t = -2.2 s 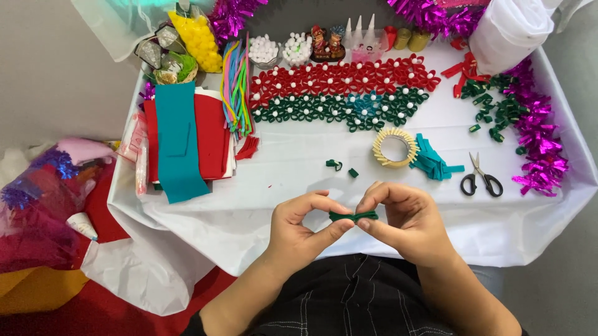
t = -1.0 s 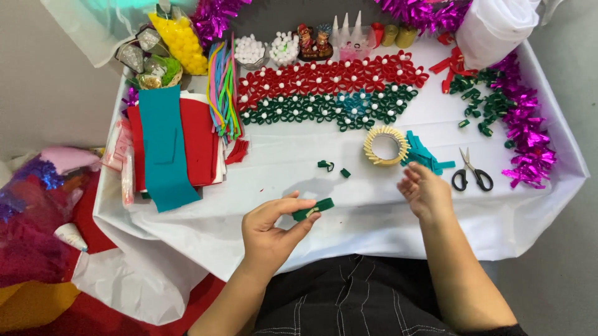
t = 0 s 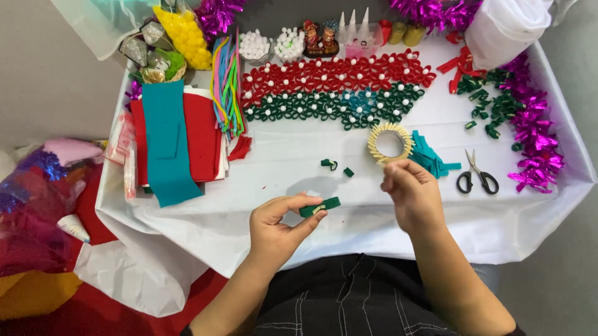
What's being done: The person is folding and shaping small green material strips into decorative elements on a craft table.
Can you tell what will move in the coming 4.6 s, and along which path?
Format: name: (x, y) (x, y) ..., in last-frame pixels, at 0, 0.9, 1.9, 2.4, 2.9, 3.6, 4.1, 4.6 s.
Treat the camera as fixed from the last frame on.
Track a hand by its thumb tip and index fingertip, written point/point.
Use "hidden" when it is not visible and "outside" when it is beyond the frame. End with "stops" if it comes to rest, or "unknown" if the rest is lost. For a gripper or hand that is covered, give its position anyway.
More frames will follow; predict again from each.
green felt loop flower: (320, 207) (333, 224) (337, 219) (342, 211) (323, 185) (326, 191) stops
small piece of cream tape: (386, 164) (337, 225) hidden hidden hidden hidden hidden hidden
left hand: (325, 214)/(320, 200) (340, 227)/(338, 215) (339, 222)/(336, 210) (331, 225)/(316, 198) (314, 190)/(314, 181) (317, 192)/(317, 189) (320, 195)/(321, 193) (319, 193)/(322, 190)
right hand: (389, 168)/(387, 170) (342, 222)/(349, 224) (343, 226)/(362, 200) (350, 222)/(371, 216) (333, 193)/(332, 188) (339, 196)/(337, 193) (335, 197)/(335, 195) (334, 197)/(333, 198)

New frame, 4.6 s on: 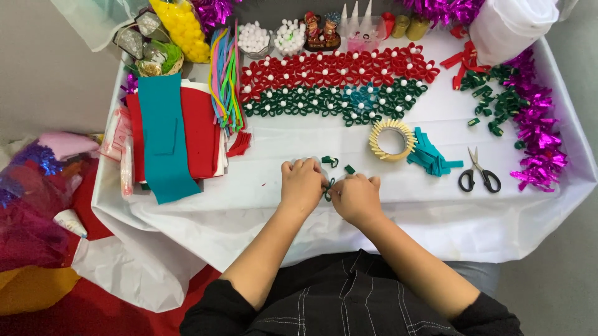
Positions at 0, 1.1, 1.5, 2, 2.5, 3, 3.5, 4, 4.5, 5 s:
green felt loop flower: (329, 189) (329, 177) (328, 180) (329, 181) (330, 180) (321, 178) stops
left hand: (320, 190)/(323, 187) (329, 186)/(322, 184) (328, 185)/(323, 184) (324, 184)/(322, 184) (321, 185)/(322, 180) (312, 180)/(315, 172) (315, 182)/(318, 175) (261, 154)/(253, 149) (265, 154)/(258, 152) (264, 157)/(260, 154)
right hand: (336, 194)/(334, 195) (337, 183)/(335, 176) (337, 184)/(336, 179) (337, 185)/(335, 183) (342, 182)/(341, 182) (331, 183)/(329, 176) (331, 184)/(329, 181) (366, 167)/(364, 161) (352, 174)/(349, 165) (354, 174)/(353, 168)

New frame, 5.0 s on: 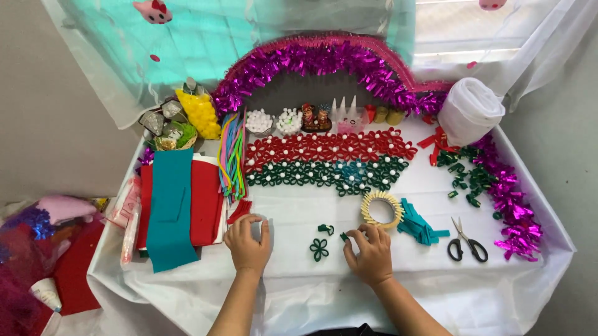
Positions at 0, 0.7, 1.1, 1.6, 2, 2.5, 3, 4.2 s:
small white pom-pom bead: hidden hidden hidden hidden hidden hidden (267, 119) (294, 242)
left hand: (264, 223)/(261, 221) (249, 190)/(249, 190) (253, 135)/(261, 125) (260, 138)/(266, 132) (257, 138)/(262, 130) (262, 137)/(262, 131) (268, 119)/(263, 119) (293, 244)/(289, 243)

